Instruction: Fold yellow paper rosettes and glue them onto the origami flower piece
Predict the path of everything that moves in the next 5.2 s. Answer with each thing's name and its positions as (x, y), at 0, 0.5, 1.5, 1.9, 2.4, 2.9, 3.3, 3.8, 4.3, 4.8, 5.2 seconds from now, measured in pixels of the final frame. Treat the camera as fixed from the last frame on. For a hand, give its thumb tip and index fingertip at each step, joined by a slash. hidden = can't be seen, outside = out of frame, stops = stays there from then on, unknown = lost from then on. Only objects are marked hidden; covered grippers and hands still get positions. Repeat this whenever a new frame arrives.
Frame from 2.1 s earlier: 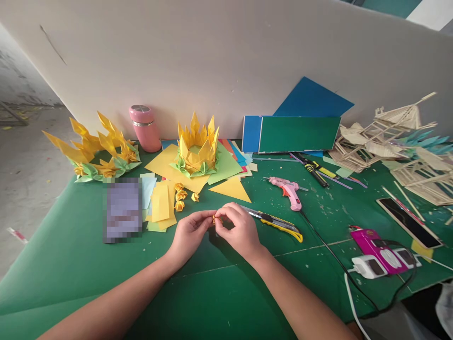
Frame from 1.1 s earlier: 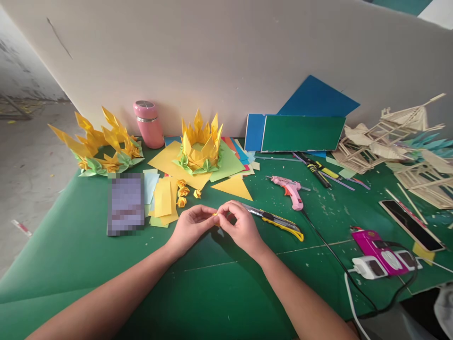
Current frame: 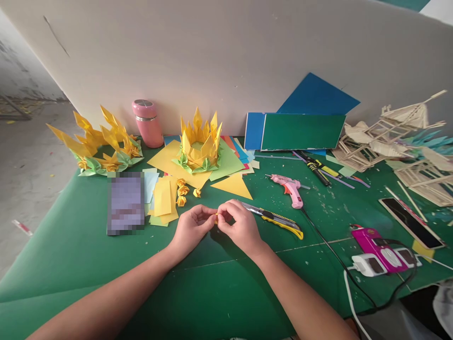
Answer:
small yellow paper rosette: (216, 216) (216, 218) (215, 207) (218, 209) (215, 218) (217, 211) (217, 217) (207, 203) (196, 204) (194, 200) (192, 198)
yellow paper sheet folded into a triangle: (234, 185) (234, 185) (234, 185) (234, 185) (234, 185) (234, 185) (234, 185) (234, 185) (231, 182) (213, 196) (207, 203)
left hand: (220, 217)/(216, 216) (220, 215)/(218, 217) (217, 212)/(212, 204) (218, 217)/(219, 211) (217, 209)/(213, 214) (218, 215)/(216, 208) (217, 218)/(224, 222) (209, 208)/(212, 202) (193, 203)/(204, 194) (209, 196)/(209, 202) (198, 221)/(202, 207)
right hand: (221, 215)/(219, 220) (223, 215)/(222, 221) (223, 207)/(225, 209) (222, 208)/(222, 213) (221, 215)/(220, 219) (223, 209)/(219, 213) (224, 216)/(217, 218) (237, 194)/(233, 187) (243, 191)/(235, 183) (218, 225)/(203, 219) (221, 219)/(206, 220)

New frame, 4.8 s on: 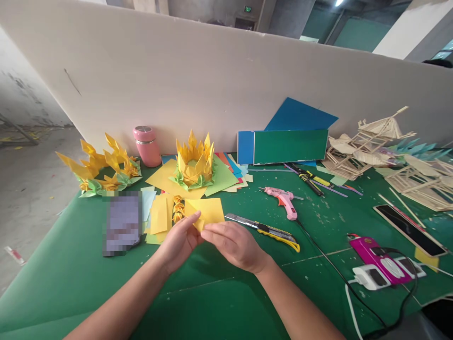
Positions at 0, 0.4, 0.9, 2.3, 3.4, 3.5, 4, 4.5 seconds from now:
yellow paper sheet folded into a triangle: (205, 212) (200, 219) (204, 228) (208, 227) (211, 227) (210, 227) (206, 229) (204, 230)
left hand: (204, 212)/(204, 218) (194, 237)/(198, 223) (210, 228)/(207, 232) (204, 225)/(196, 224) (205, 225)/(200, 227) (204, 224)/(198, 229) (196, 222)/(192, 228) (196, 220)/(191, 226)
right hand: (213, 241)/(197, 235) (216, 235)/(202, 236) (210, 234)/(211, 235) (209, 227)/(206, 224) (209, 228)/(208, 225) (210, 227)/(208, 227) (198, 237)/(196, 233) (219, 219)/(224, 240)

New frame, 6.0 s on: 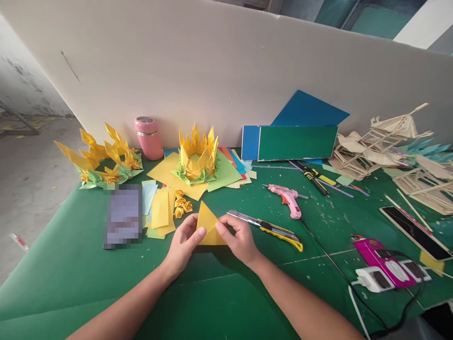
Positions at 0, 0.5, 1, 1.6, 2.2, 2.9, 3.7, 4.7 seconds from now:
yellow paper sheet folded into a triangle: (209, 227) (188, 222) (193, 224) (205, 218) (206, 211) (215, 226) (215, 231) (214, 228)
left hand: (208, 226)/(208, 222) (178, 202)/(176, 201) (183, 207)/(183, 208) (192, 218)/(194, 217) (203, 225)/(195, 228) (203, 222)/(203, 225) (205, 227)/(208, 229) (206, 227)/(208, 232)
right hand: (217, 224)/(219, 235) (224, 228)/(224, 244) (216, 252)/(208, 215) (228, 214)/(228, 201) (226, 215)/(228, 214) (221, 227)/(221, 216) (216, 227)/(216, 220) (213, 228)/(213, 227)

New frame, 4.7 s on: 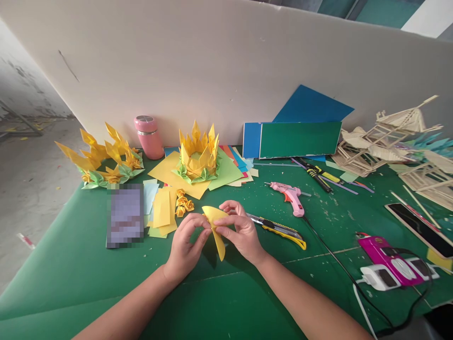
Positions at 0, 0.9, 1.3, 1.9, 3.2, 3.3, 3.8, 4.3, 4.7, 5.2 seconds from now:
yellow paper sheet folded into a triangle: (216, 227) (215, 243) (213, 241) (215, 246) (211, 229) (210, 229) (207, 227) (212, 227) (213, 219) (217, 224)
left hand: (208, 226)/(209, 231) (212, 232)/(213, 238) (212, 232)/(212, 238) (211, 230)/(211, 235) (208, 220)/(201, 226) (207, 219)/(200, 224) (205, 218)/(202, 219) (210, 224)/(216, 222) (212, 224)/(211, 220) (215, 228)/(216, 220)
right hand: (215, 227)/(215, 226) (218, 233)/(217, 239) (217, 234)/(217, 241) (219, 230)/(216, 234) (211, 228)/(210, 223) (211, 227)/(210, 225) (214, 223)/(214, 229) (219, 218)/(221, 226) (213, 227)/(216, 224) (214, 228)/(220, 242)

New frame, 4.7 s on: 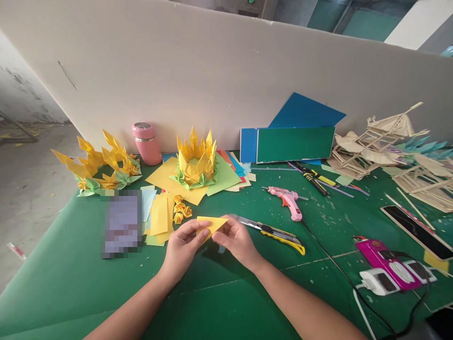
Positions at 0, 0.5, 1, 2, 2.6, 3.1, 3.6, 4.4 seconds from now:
yellow paper sheet folded into a triangle: (212, 226) (215, 231) (216, 236) (214, 225) (211, 229) (211, 228) (211, 231) (208, 234)
left hand: (211, 231)/(210, 227) (214, 235)/(214, 227) (217, 239)/(219, 228) (215, 233)/(215, 230) (210, 229)/(208, 226) (212, 229)/(206, 228) (212, 231)/(211, 230) (215, 234)/(213, 228)
right hand: (212, 234)/(215, 231) (213, 235)/(219, 250) (220, 229)/(224, 248) (221, 222)/(218, 218) (220, 226)/(214, 220) (222, 227)/(218, 222) (222, 231)/(218, 231) (218, 228)/(215, 234)

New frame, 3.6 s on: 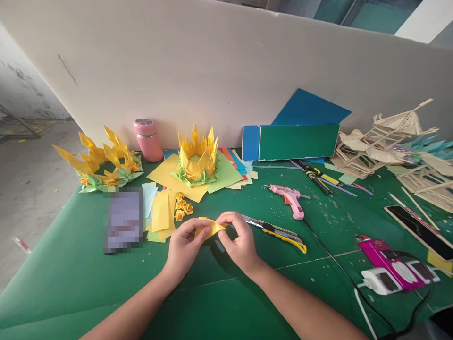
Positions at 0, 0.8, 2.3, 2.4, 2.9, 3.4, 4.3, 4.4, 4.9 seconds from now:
yellow paper sheet folded into a triangle: (212, 228) (209, 230) (204, 229) (204, 229) (203, 230) (209, 231) (211, 237) (214, 237) (204, 224)
left hand: (213, 228)/(212, 227) (216, 231)/(214, 225) (214, 229)/(211, 220) (215, 229)/(211, 219) (212, 227)/(207, 218) (216, 233)/(204, 219) (212, 228)/(213, 230) (214, 231)/(217, 229) (204, 220)/(203, 219)
right hand: (223, 228)/(219, 228) (219, 225)/(216, 231) (217, 229)/(207, 227) (216, 230)/(207, 227) (217, 232)/(205, 228) (215, 228)/(216, 232) (214, 227)/(222, 240) (217, 225)/(226, 239) (205, 246)/(216, 237)

